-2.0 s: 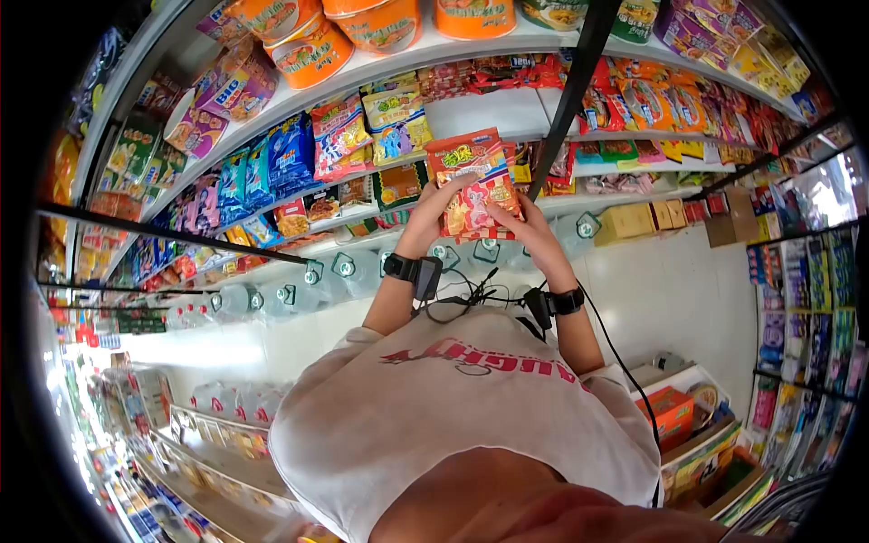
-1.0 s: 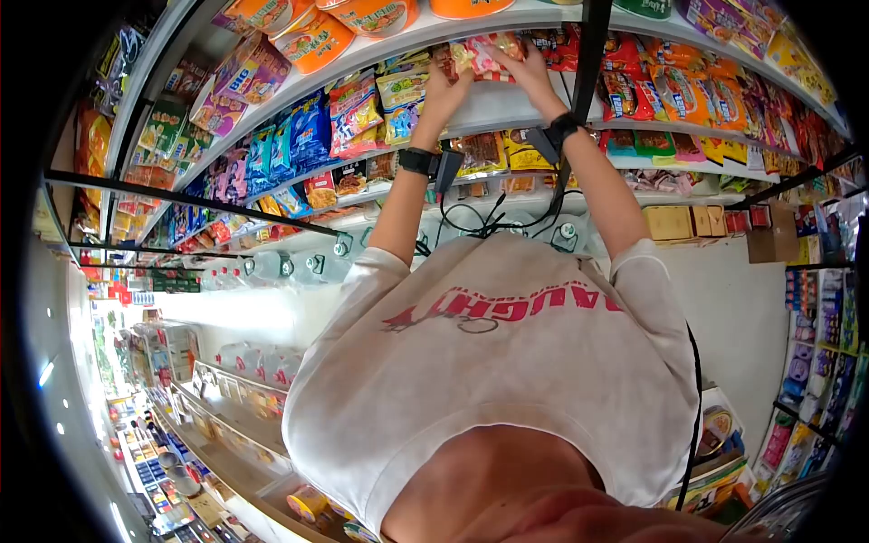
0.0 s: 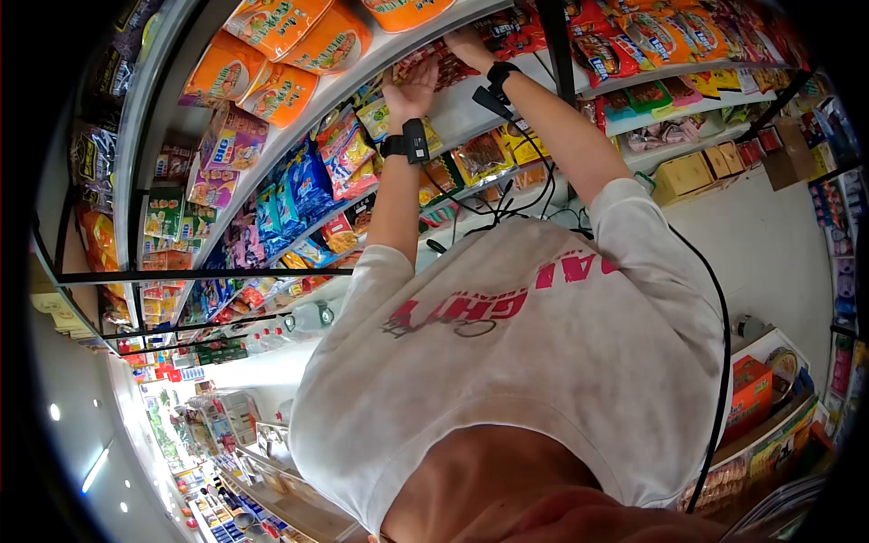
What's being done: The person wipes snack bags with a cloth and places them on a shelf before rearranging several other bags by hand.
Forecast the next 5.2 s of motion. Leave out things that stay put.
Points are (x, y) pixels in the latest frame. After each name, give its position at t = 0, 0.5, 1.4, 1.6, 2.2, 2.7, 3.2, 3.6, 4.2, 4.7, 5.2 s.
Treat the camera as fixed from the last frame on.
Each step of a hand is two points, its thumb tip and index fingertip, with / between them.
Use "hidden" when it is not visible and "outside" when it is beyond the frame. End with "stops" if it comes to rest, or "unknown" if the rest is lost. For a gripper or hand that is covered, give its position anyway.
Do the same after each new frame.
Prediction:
left hand: (386, 65)/(418, 61) (394, 65)/(421, 58) (400, 135)/(419, 125) (380, 130)/(393, 118) (362, 83)/(377, 81) (359, 88)/(367, 80) (364, 92)/(377, 84) (393, 53)/(411, 51) (435, 56)/(446, 55) (739, 191)/(736, 205) (829, 338)/(821, 344)
right hand: (443, 23)/(440, 25) (450, 29)/(450, 28) (447, 53)/(456, 39) (474, 87)/(473, 78) (596, 191)/(584, 184) (623, 218)/(612, 208) (610, 210)/(600, 199) (684, 269)/(673, 252) (726, 348)/(720, 330) (734, 499)/(738, 485) outside

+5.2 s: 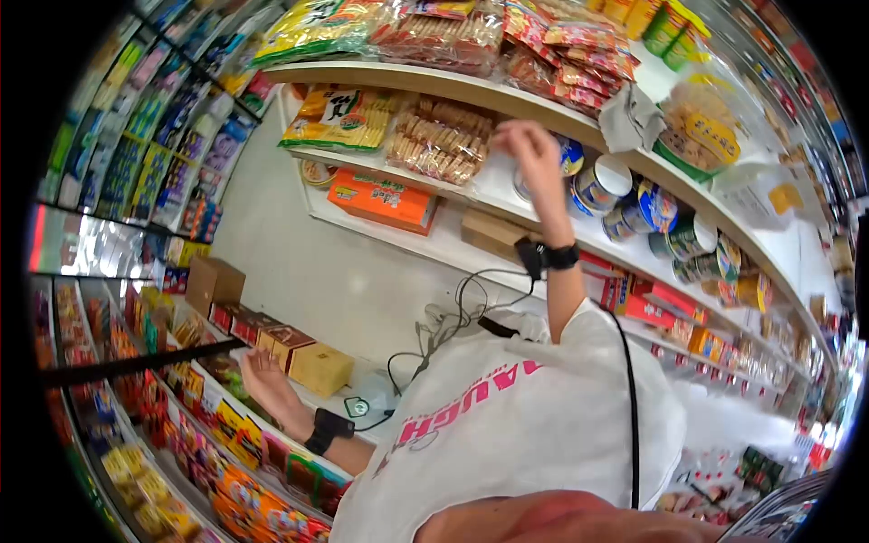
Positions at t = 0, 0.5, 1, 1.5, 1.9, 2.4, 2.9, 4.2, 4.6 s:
bunch of red snack bags: (563, 38) (563, 38) (572, 32) (561, 37) (566, 30) (573, 23) (561, 25) (480, 67) (411, 87)
bunch of red snack bags: (584, 87) (584, 87) (584, 87) (584, 87) (584, 87) (584, 87) (584, 87) (584, 87) (602, 58)
left hand: (241, 357)/(252, 353) (295, 209)/(309, 209) (488, 25)/(491, 22) (541, 15)/(519, 1) (550, 24)/(528, 3) (554, 17)/(548, 7) (517, 6)/outside (495, 65)/(486, 62) (422, 80)/(412, 75)
right hand: (513, 132)/(502, 131) (615, 110)/(614, 101) (634, 49)/(649, 56) (601, 49)/(627, 50) (605, 58)/(626, 42) (598, 51)/(615, 33) (628, 47)/(625, 44) (532, 76)/(533, 39) (561, 80)/(588, 46)

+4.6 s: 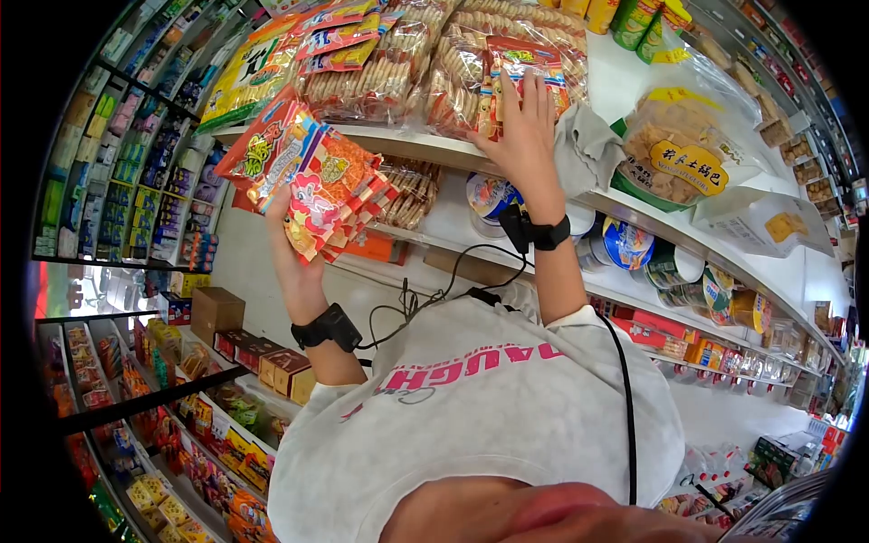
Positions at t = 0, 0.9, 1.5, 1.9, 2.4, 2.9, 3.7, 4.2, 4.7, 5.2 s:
bunch of red snack bags: (307, 174) (251, 262) (225, 370) (261, 467) outside outside outside outside outside outside
bunch of red snack bags: (527, 84) (225, 264) (224, 345) (247, 441) (354, 534) outside outside stops
left hand: (285, 197)/(291, 176) (266, 263)/(258, 243) (230, 368)/(223, 355) (255, 489)/(247, 454) outside outside outside outside outside outside
right hand: (477, 124)/(506, 73) (282, 277)/(237, 251) (237, 362)/(224, 312) (261, 448)/(241, 430) (361, 539)/(338, 538) outside outside stops

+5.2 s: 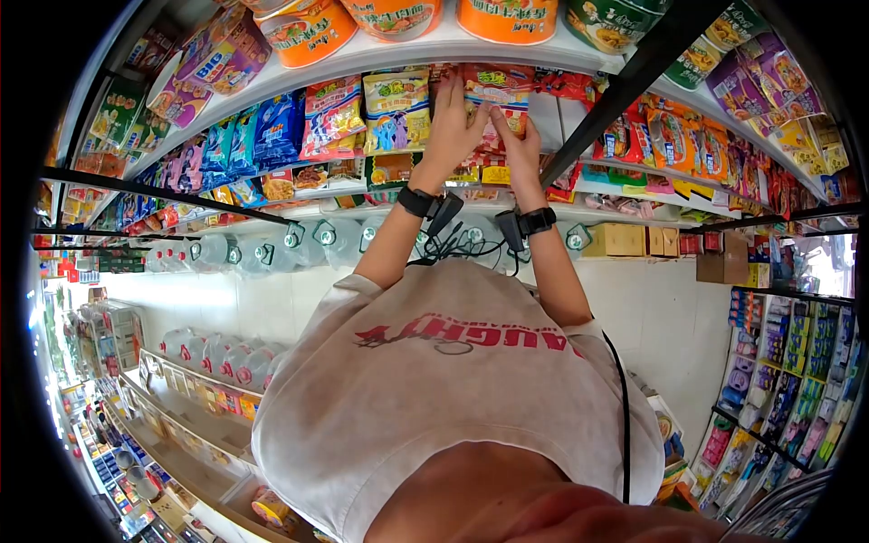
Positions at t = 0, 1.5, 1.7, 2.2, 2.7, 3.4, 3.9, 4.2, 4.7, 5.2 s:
bunch of red snack bags: (455, 92) (465, 104) (466, 104) (465, 103) (466, 103) (466, 106) stops
bunch of red snack bags: (497, 106) (554, 127) (557, 129) (568, 139) (572, 139) (576, 140) (555, 158) (561, 167) (570, 181) (542, 176)
left hand: (488, 107)/(455, 77) (465, 132)/(484, 93) (464, 128)/(485, 91) (503, 138)/(498, 89) (504, 120)/(495, 85) (502, 119)/(488, 81) (505, 112)/(493, 81) (514, 162)/(512, 157) (509, 160)/(509, 154) (496, 169)/(496, 178)
right hand: (499, 112)/(501, 112) (550, 144)/(568, 138) (551, 147)/(569, 141) (565, 157)/(579, 153) (568, 157)/(582, 152) (571, 159)/(585, 154) (552, 172)/(566, 167) (558, 180)/(573, 176) (568, 193)/(580, 187) (541, 184)/(548, 175)

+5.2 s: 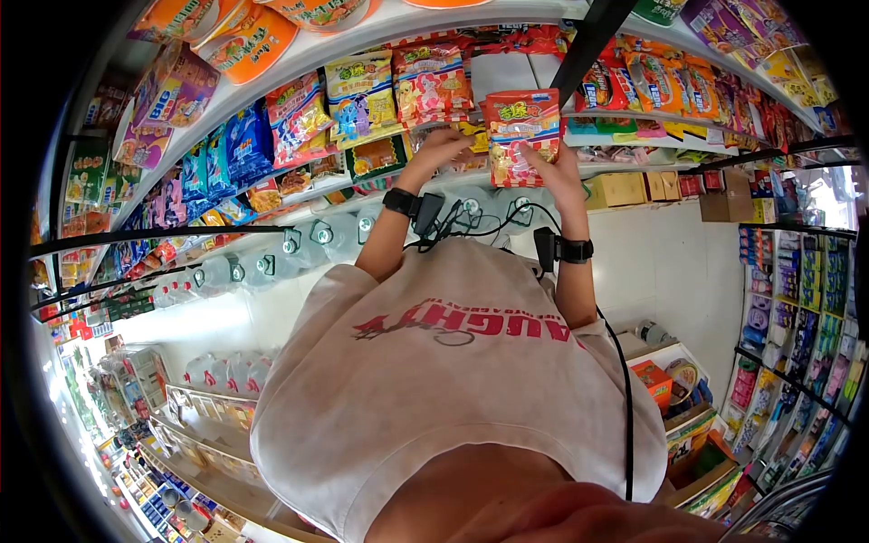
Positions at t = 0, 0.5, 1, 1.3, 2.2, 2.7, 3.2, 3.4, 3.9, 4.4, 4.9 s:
bunch of red snack bags: (523, 137) (493, 157) (454, 172) (443, 167) (442, 147) (449, 158) (453, 160) (467, 133) (573, 127) (587, 117) (589, 113)
left hand: (475, 138)/(478, 147) (491, 161)/(491, 154) (455, 176)/(452, 157) (446, 165)/(439, 147) (447, 151)/(441, 128) (450, 172)/(442, 137) (446, 169)/(446, 136) (467, 142)/(463, 119) (435, 117)/(453, 126) (431, 105)/(440, 104) (425, 106)/(436, 107)
right hand: (523, 147)/(530, 135) (542, 123)/(526, 127) (479, 51)/(472, 58) (456, 50)/(452, 56) (447, 93)/(471, 76) (427, 109)/(436, 65) (513, 112)/(494, 108) (497, 164)/(494, 142) (566, 160)/(575, 145) (578, 149)/(587, 137) (580, 144)/(588, 131)

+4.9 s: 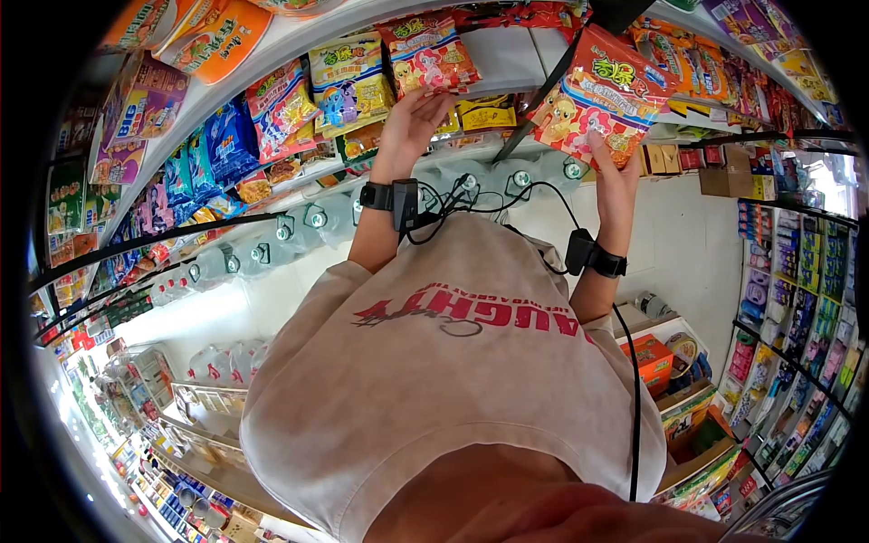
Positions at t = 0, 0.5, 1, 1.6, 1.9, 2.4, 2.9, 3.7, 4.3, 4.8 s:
bunch of red snack bags: (604, 99) (604, 96) (607, 103) (613, 112) (614, 114) (613, 115) (615, 116) (617, 122) (613, 124) (536, 142)
left hand: (420, 87)/(432, 87) (407, 82)/(419, 79) (413, 88)/(434, 89) (408, 86)/(431, 88) (412, 80)/(428, 87) (415, 84)/(431, 86) (415, 88)/(424, 90) (415, 82)/(439, 88) (414, 81)/(447, 89) (488, 141)/(505, 134)
right hand: (595, 134)/(602, 118) (595, 133)/(603, 118) (596, 139)/(603, 123) (601, 148)/(610, 131) (601, 151)/(611, 133) (601, 153)/(611, 134) (602, 154)/(612, 135) (606, 159)/(615, 143) (599, 162)/(607, 146) (540, 184)/(544, 166)

